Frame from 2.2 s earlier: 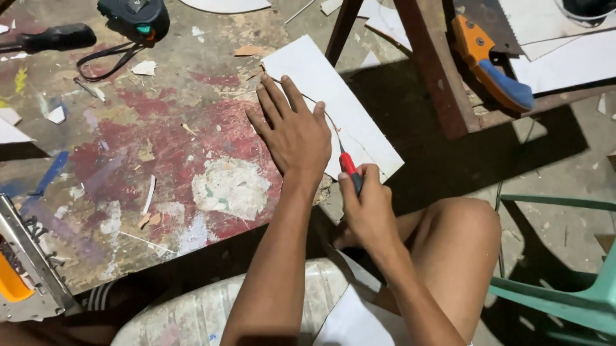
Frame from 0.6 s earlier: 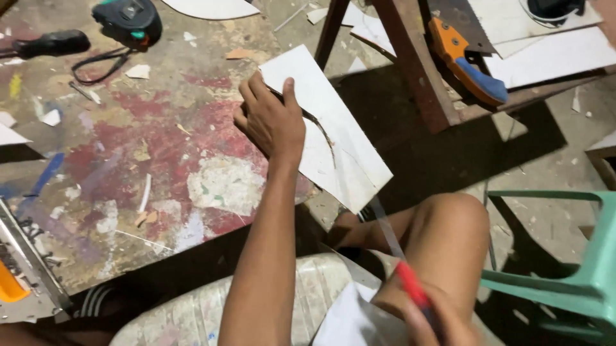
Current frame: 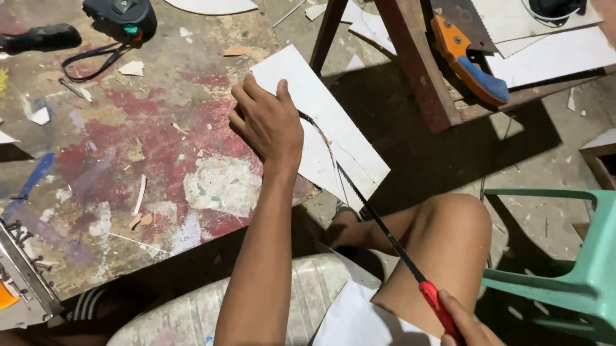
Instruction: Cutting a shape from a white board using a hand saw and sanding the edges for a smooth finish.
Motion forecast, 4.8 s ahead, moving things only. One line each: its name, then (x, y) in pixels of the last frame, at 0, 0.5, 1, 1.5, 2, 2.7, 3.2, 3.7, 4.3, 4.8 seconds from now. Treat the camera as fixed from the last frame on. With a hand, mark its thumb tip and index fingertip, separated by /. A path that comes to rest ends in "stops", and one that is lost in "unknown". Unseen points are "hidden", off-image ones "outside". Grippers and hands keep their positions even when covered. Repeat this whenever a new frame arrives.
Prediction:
red-handled pruning saw: (416, 273) (420, 271) (419, 253) (396, 211) (376, 213) (341, 183) (340, 188) (335, 188) (337, 190) (344, 206)
left hand: (283, 81)/(251, 77) (285, 80)/(249, 77) (319, 117)/(306, 85) (325, 118)/(307, 83) (330, 109)/(313, 78) (326, 104)/(312, 78) (311, 88)/(266, 56) (299, 88)/(273, 56) (292, 87)/(265, 61) (287, 95)/(261, 69)
right hand: (453, 334)/(443, 290) (454, 335)/(450, 280) (455, 303)/(428, 232) (430, 244)/(409, 190) (396, 269)/(392, 213) (349, 219)/(352, 184) (341, 227)/(346, 195) (336, 230)/(340, 197) (341, 239)/(342, 203) (364, 265)/(363, 226)

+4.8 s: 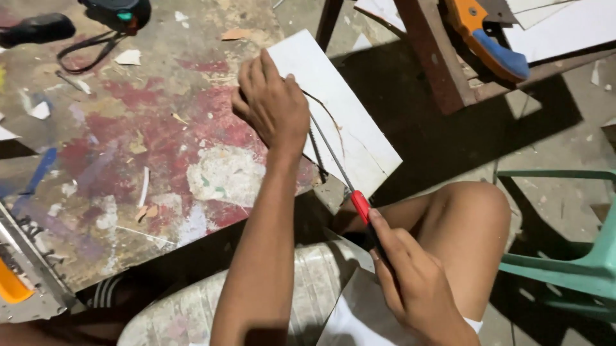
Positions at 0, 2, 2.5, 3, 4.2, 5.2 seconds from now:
red-handled pruning saw: (354, 194) (425, 258) (431, 228) hidden (368, 152) (410, 165)
rectangular white board: (332, 113) (324, 101) (326, 101) (325, 100) (323, 95) (325, 94)
left hand: (293, 78)/(265, 51) (323, 101)/(292, 69) (323, 99)/(292, 67) (322, 94)/(293, 62) (316, 89)/(291, 60) (317, 89)/(293, 60)
right hand: (376, 255)/(375, 215) (469, 312)/(466, 290) (481, 294)/(466, 248) unknown

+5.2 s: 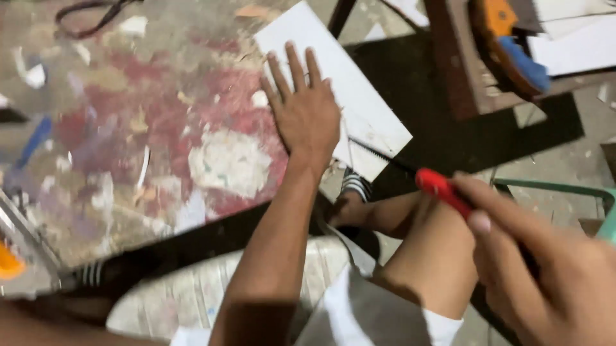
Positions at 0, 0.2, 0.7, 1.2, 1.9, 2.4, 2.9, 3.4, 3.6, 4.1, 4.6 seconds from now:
red-handled pruning saw: (424, 178) (425, 199) (372, 163) (382, 153) (438, 201) (376, 169) (393, 172) (446, 209) (372, 164) (377, 174) (376, 169)
rectangular white board: (339, 92) (341, 99) (344, 91) (346, 86) (348, 92) (350, 91) (351, 90) (349, 91) (347, 88) (353, 99) (350, 89)
left hand: (331, 86)/(310, 54) (332, 87)/(309, 54) (345, 83)/(309, 51) (342, 77)/(310, 46) (341, 78)/(309, 44) (352, 80)/(309, 44) (351, 81)/(313, 45) stops
right hand: (478, 219)/(455, 180) (463, 231)/(441, 184) (387, 191)/(382, 163) (404, 176)/(396, 152) (470, 224)/(446, 184) (394, 203)/(393, 168) (433, 207)/(420, 173) (520, 269)/(489, 218) (404, 191)/(395, 174) (396, 217)/(397, 184) (400, 196)/(396, 175)

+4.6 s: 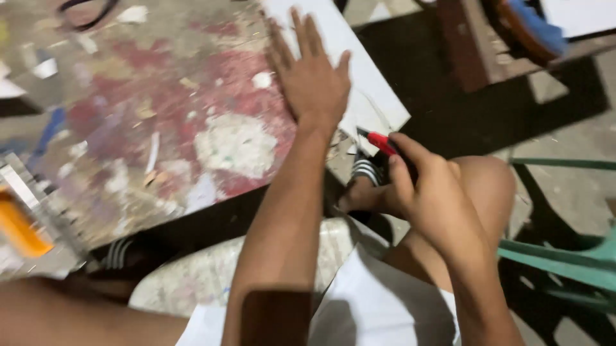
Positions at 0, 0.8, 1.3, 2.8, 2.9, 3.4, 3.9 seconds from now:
red-handled pruning saw: (377, 140) (374, 140) (373, 140) (387, 158) (390, 172) (434, 222) (354, 210)
rectangular white board: (348, 63) (347, 66) (347, 63) (352, 64) (353, 75) (346, 67) (340, 39)
left hand: (345, 56)/(304, 20) (352, 61)/(305, 26) (350, 67)/(300, 35) (341, 70)/(301, 38) (342, 69)/(302, 37) (344, 64)/(302, 32) (351, 71)/(307, 31)
right hand: (402, 165)/(398, 145) (397, 154)/(392, 136) (384, 160)/(378, 148) (407, 202)/(393, 159) (407, 204)/(396, 160) (472, 266)/(455, 217) (358, 225)/(353, 211)

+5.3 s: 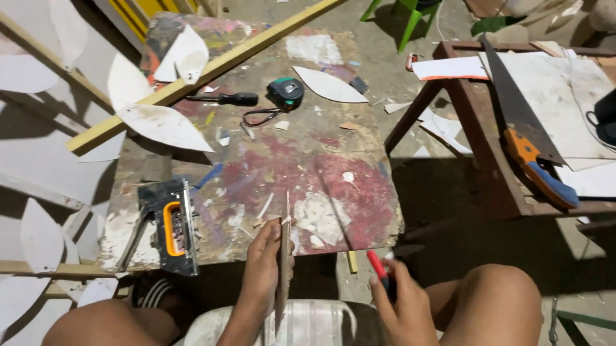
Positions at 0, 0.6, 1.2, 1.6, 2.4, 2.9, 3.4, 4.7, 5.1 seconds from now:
red-handled pruning saw: (370, 252) (311, 192) stops
leaf-shaped white board cutout: (284, 264) (275, 266) (287, 278) (269, 255) (256, 268) (260, 304) (251, 312) (245, 312) (242, 315)
small dark sandpaper piece: (157, 168) (157, 168) (157, 168) (157, 168) (205, 153) (280, 234) (249, 278) hidden hidden
left hand: (279, 226)/(295, 223) (272, 243)/(282, 241) (290, 226)/(280, 263) (259, 213)/(283, 233) (242, 241)/(266, 252) (246, 262)/(257, 287) (248, 263)/(270, 288) (253, 283)/(259, 295) (255, 283)/(258, 296)
right hand: (375, 280)/(379, 261) (294, 241)/(296, 225) (299, 233)/(315, 246) (285, 186)/(279, 183) (198, 166)/(202, 166) (287, 234)/(289, 233) (260, 286)/(235, 266) (255, 285)/(243, 264) (241, 277)/(237, 271)

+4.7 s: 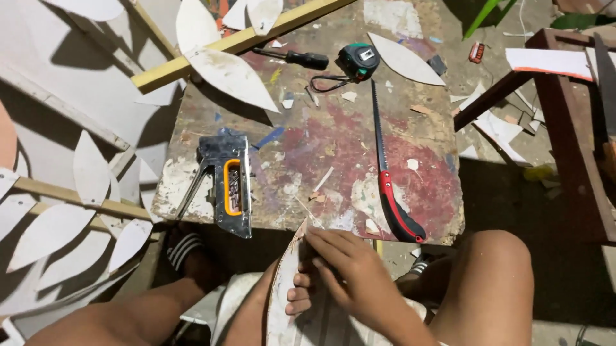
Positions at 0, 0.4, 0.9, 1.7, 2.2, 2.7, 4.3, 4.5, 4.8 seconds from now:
leaf-shaped white board cutout: (286, 284) (280, 285) (283, 283) (284, 285) (285, 286) (285, 288) (263, 237) (289, 255) (284, 259)
left hand: (297, 256)/(301, 269) (296, 256)/(298, 270) (290, 257)/(299, 267) (297, 248)/(296, 265) (300, 239)/(304, 263) (297, 230)/(326, 257) (255, 197)/(279, 204) (262, 209)/(321, 209) (283, 246)/(299, 223)
right hand: (316, 262)/(304, 237) (300, 250)/(296, 243) (301, 279)/(298, 266) (300, 260)/(297, 251) (302, 270)/(296, 258) (299, 281)/(299, 280) unknown

